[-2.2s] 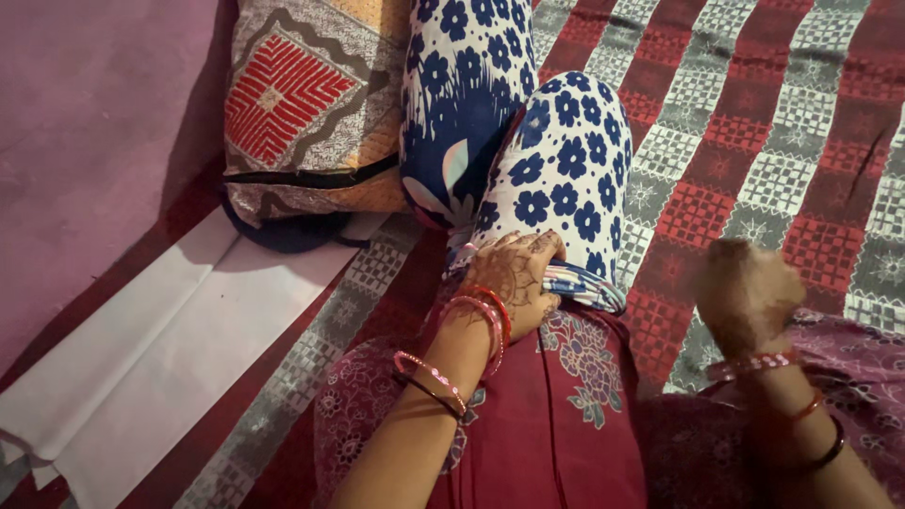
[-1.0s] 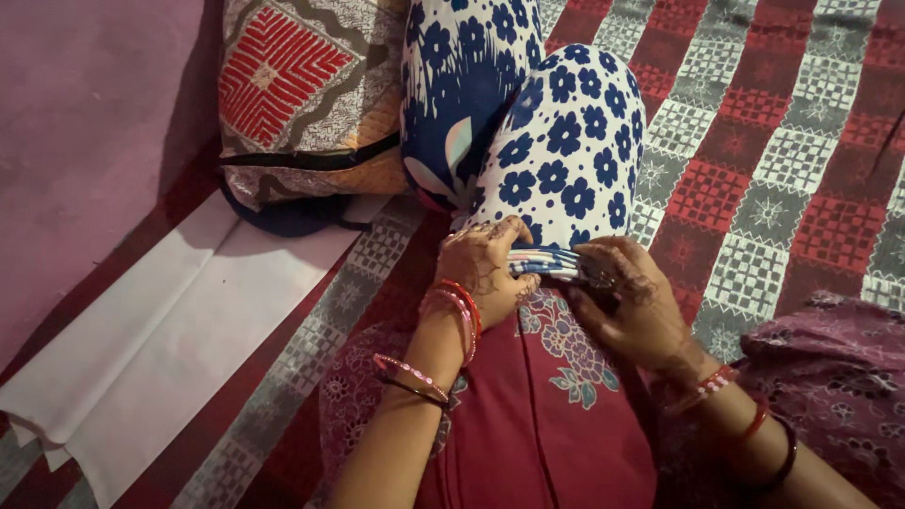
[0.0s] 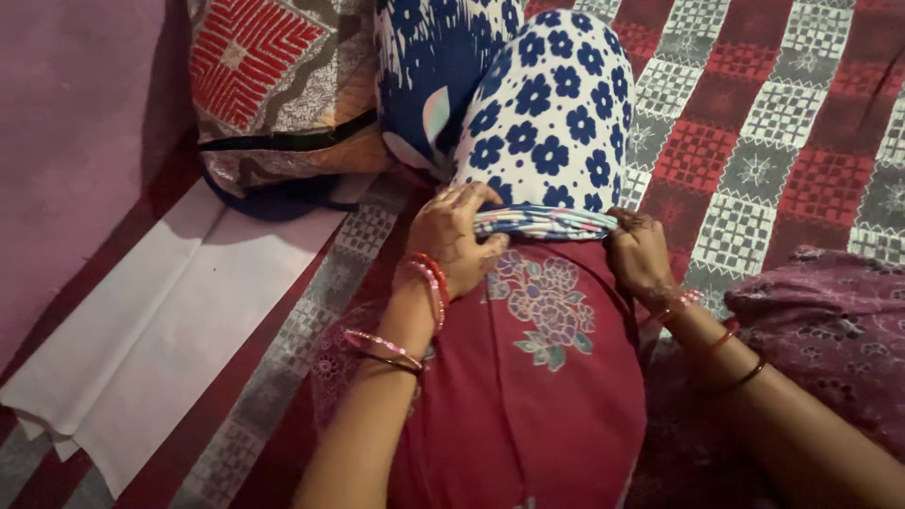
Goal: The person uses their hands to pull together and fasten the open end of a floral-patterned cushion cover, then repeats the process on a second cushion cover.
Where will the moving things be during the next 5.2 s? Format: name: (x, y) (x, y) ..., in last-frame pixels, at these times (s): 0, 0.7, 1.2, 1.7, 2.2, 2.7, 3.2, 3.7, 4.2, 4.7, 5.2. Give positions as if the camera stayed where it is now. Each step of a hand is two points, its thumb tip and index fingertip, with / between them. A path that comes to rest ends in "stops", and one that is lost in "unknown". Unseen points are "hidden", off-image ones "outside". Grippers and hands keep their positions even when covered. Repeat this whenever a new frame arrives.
white and blue floral cushion cover: (549, 124) (579, 137) (578, 135) (578, 139) (577, 140) (585, 138) (591, 135) (589, 128) (570, 141) (578, 136) (617, 108)
maroon bolster with flower print: (520, 368) (527, 375) (527, 378) (534, 387) (532, 383) (538, 388) (550, 394) (554, 387) (538, 399) (543, 390) (582, 325)
left hand: (502, 238)/(493, 207) (509, 224)/(514, 186) (512, 227)/(522, 200) (527, 259)/(528, 227) (523, 247)/(527, 221) (563, 258)/(559, 206) (616, 262)/(617, 231) (604, 230)/(604, 211) (597, 240)/(599, 217) (589, 224)/(595, 214) (555, 198)/(561, 175)
right hand: (613, 222)/(608, 216) (573, 250)/(593, 234) (578, 237)/(588, 220) (574, 271)/(585, 258) (562, 251)/(587, 255) (570, 260)/(584, 227) (631, 261)/(639, 244) (623, 234)/(616, 214) (616, 257)/(632, 259) (644, 255)/(645, 252) (635, 192)/(628, 191)

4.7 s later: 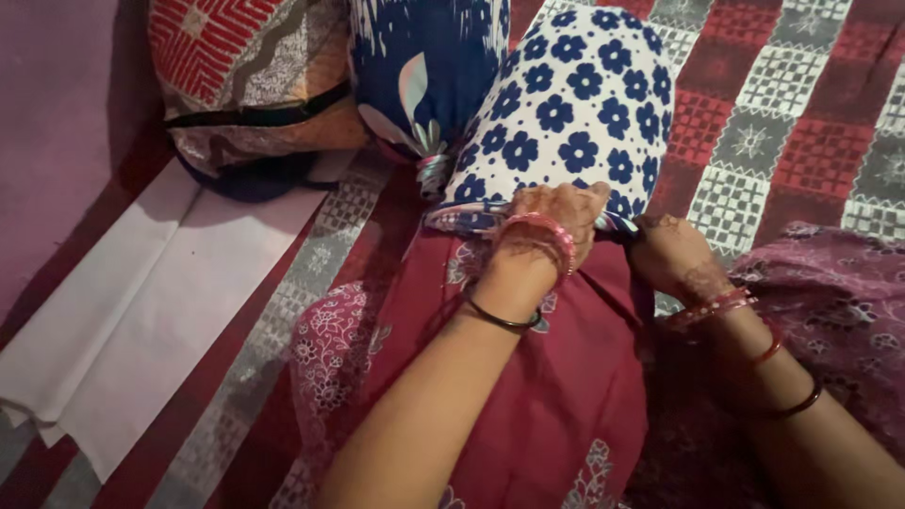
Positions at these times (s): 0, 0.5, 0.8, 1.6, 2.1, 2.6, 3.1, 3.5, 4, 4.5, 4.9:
white and blue floral cushion cover: (574, 116) (616, 85) (678, 72) (589, 68) (551, 87) (554, 87) (561, 97) (546, 92) (552, 79) (554, 66) (557, 75)
maroon bolster with flower print: (534, 379) (576, 314) (604, 308) (447, 319) (487, 335) (492, 361) (514, 367) (517, 371) (508, 333) (501, 312) (502, 318)
left hand: (585, 208)/(591, 199) (549, 181)/(557, 157) (549, 166)/(558, 161) (422, 150)/(435, 128) (428, 208)/(430, 202) (475, 169)/(473, 161) (491, 175)/(487, 175) (501, 172)/(490, 198) (483, 179)/(479, 167) (474, 152)/(472, 148) (477, 155)/(478, 151)
right hand: (640, 241)/(640, 238) (633, 175)/(626, 175) (621, 185)/(633, 161) (422, 77)/(445, 85) (386, 173)/(412, 156) (475, 195)/(506, 159) (477, 198)/(523, 190) (485, 196)/(524, 203) (525, 169)/(533, 173) (525, 148)/(525, 152) (523, 142)/(525, 159)

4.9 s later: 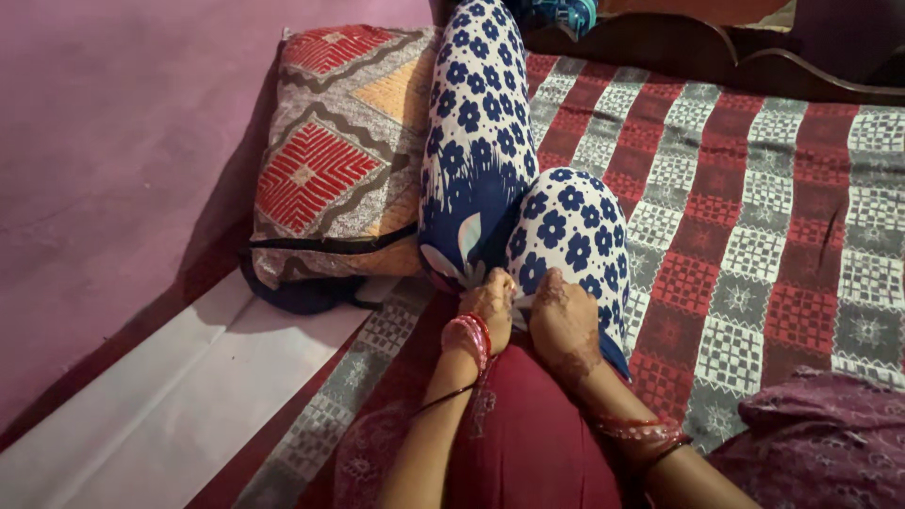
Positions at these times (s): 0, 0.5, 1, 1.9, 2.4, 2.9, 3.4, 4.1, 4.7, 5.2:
white and blue floral cushion cover: (571, 238) (573, 242) (560, 247) (565, 239) (571, 251) (569, 264) (564, 260) (555, 252) (560, 241) (558, 239)
maroon bolster with flower print: (526, 431) (532, 453) (525, 455) (519, 432) (532, 434) (528, 448) (515, 457) (522, 461) (515, 448) (516, 443)
left hand: (507, 288)/(508, 285) (518, 295)/(512, 294) (510, 277)/(502, 278) (519, 326)/(516, 288) (526, 339)/(523, 295) (516, 349)/(514, 325) (516, 342)/(511, 312) (531, 371)/(520, 308) (525, 353)/(510, 293) (524, 350)/(513, 318)
right hand: (546, 283)/(546, 295) (528, 298)/(543, 305) (530, 332)/(542, 310) (541, 335)/(561, 297) (536, 340)/(565, 312) (528, 348)/(562, 343) (528, 340)/(555, 329) (536, 362)/(561, 308) (525, 347)/(543, 315) (530, 341)/(547, 325)

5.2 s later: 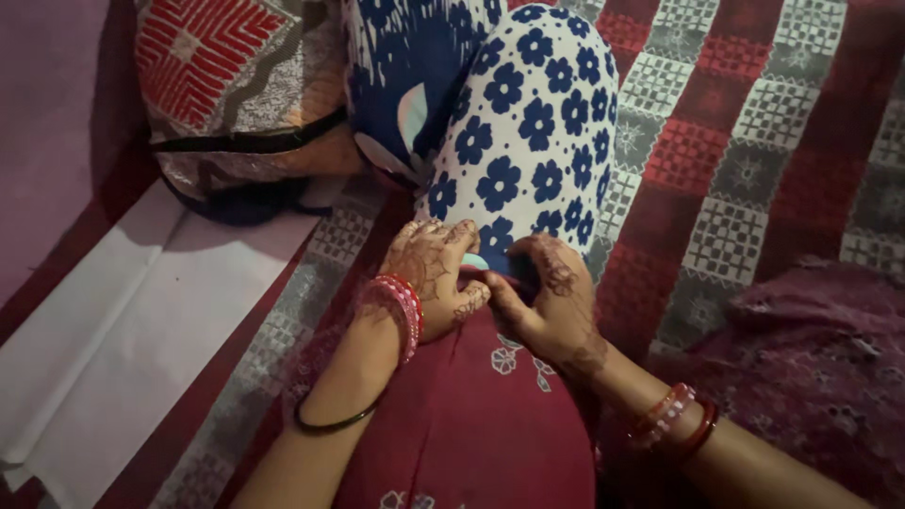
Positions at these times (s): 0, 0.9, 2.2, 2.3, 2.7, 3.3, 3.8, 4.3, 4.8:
white and blue floral cushion cover: (526, 130) (521, 119) (528, 117) (525, 114) (530, 118) (534, 109) (518, 119) (513, 117) (515, 135)
maroon bolster with flower print: (474, 403) (475, 379) (477, 382) (475, 379) (472, 362) (473, 373) (492, 370) (508, 376) (487, 388)
left hand: (484, 287)/(471, 245) (460, 235)/(460, 199) (428, 184)/(445, 203) (438, 195)/(443, 193) (456, 199)/(455, 192) (455, 196)/(454, 191) (458, 198)/(464, 173) (545, 241)/(544, 191) (536, 285)/(513, 262)
right hand: (489, 278)/(513, 253) (519, 234)/(509, 224) (501, 202)/(501, 201) (500, 201)/(498, 199) (480, 208)/(496, 218) (474, 212)/(491, 218) (522, 245)/(537, 217) (557, 244)/(561, 244) (536, 253)/(534, 255)

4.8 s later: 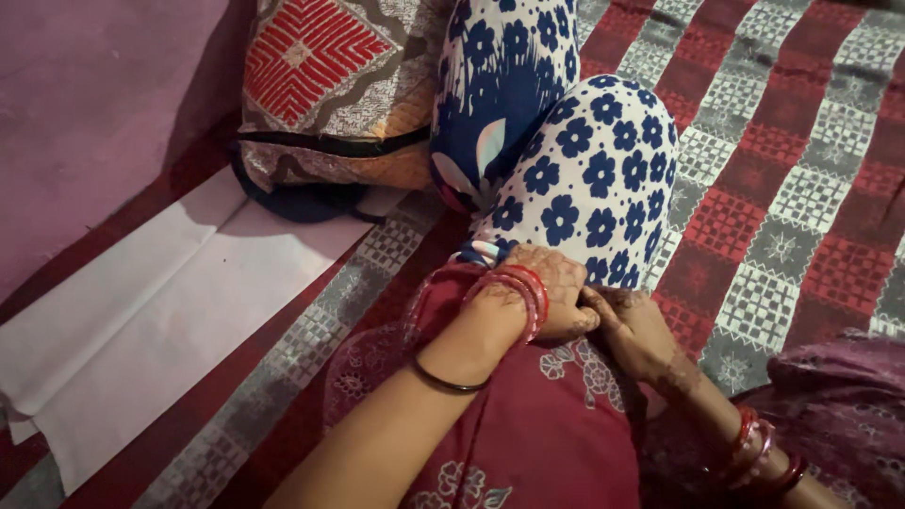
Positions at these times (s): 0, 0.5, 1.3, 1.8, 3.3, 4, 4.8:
white and blue floral cushion cover: (591, 178) (594, 180) (642, 218) (644, 224) (663, 200) (658, 202) (645, 214)
maroon bolster with flower print: (523, 413) (523, 416) (575, 463) (579, 476) (591, 422) (581, 430) (586, 434)
left hand: (592, 318)/(567, 294) (587, 303)/(571, 272) (582, 313)/(572, 282) (604, 316)/(601, 279) (584, 266)/(589, 245) (591, 258)/(588, 253) (578, 277)/(563, 272)
right hand: (590, 290)/(583, 293) (602, 307)/(604, 299) (627, 299)/(640, 285) (610, 327)/(638, 301) (658, 267)/(657, 268) (637, 260)/(642, 264) (610, 285)/(620, 273)

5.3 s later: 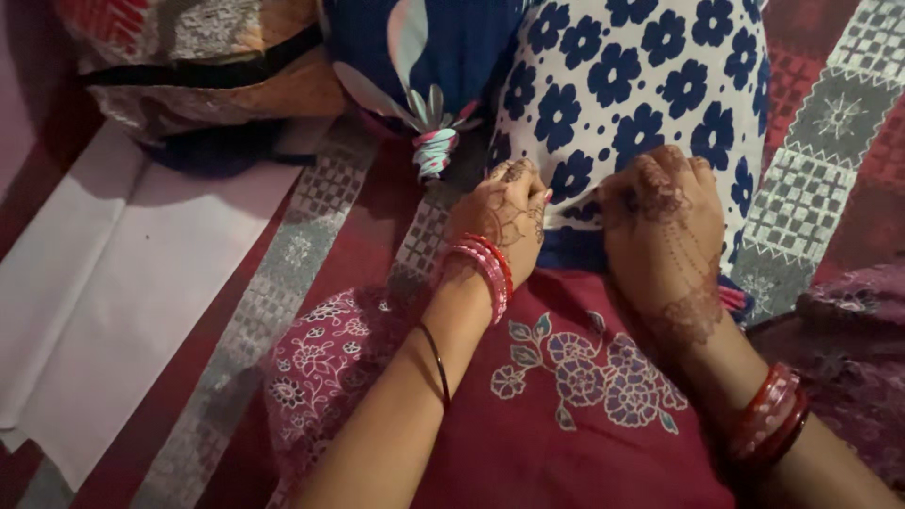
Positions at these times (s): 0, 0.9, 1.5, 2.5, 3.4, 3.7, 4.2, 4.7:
white and blue floral cushion cover: (633, 106) (619, 106) (613, 111) (607, 104) (617, 91) (614, 98) (611, 97) (590, 75)
maroon bolster with flower print: (587, 396) (569, 406) (574, 414) (567, 388) (565, 401) (587, 398) (586, 416) (575, 380)
left hand: (548, 191)/(537, 191) (537, 195)/(524, 189) (587, 252)/(584, 211) (583, 270)/(566, 210) (643, 279)/(639, 243) (664, 262)/(665, 219) (628, 269)/(610, 227) (590, 224)/(553, 201)
right hand: (611, 194)/(617, 195) (590, 200)/(599, 195) (644, 243)/(651, 233) (624, 243)/(622, 237) (669, 264)/(668, 244) (704, 267)/(699, 258) (645, 266)/(628, 241) (677, 227)/(684, 225)

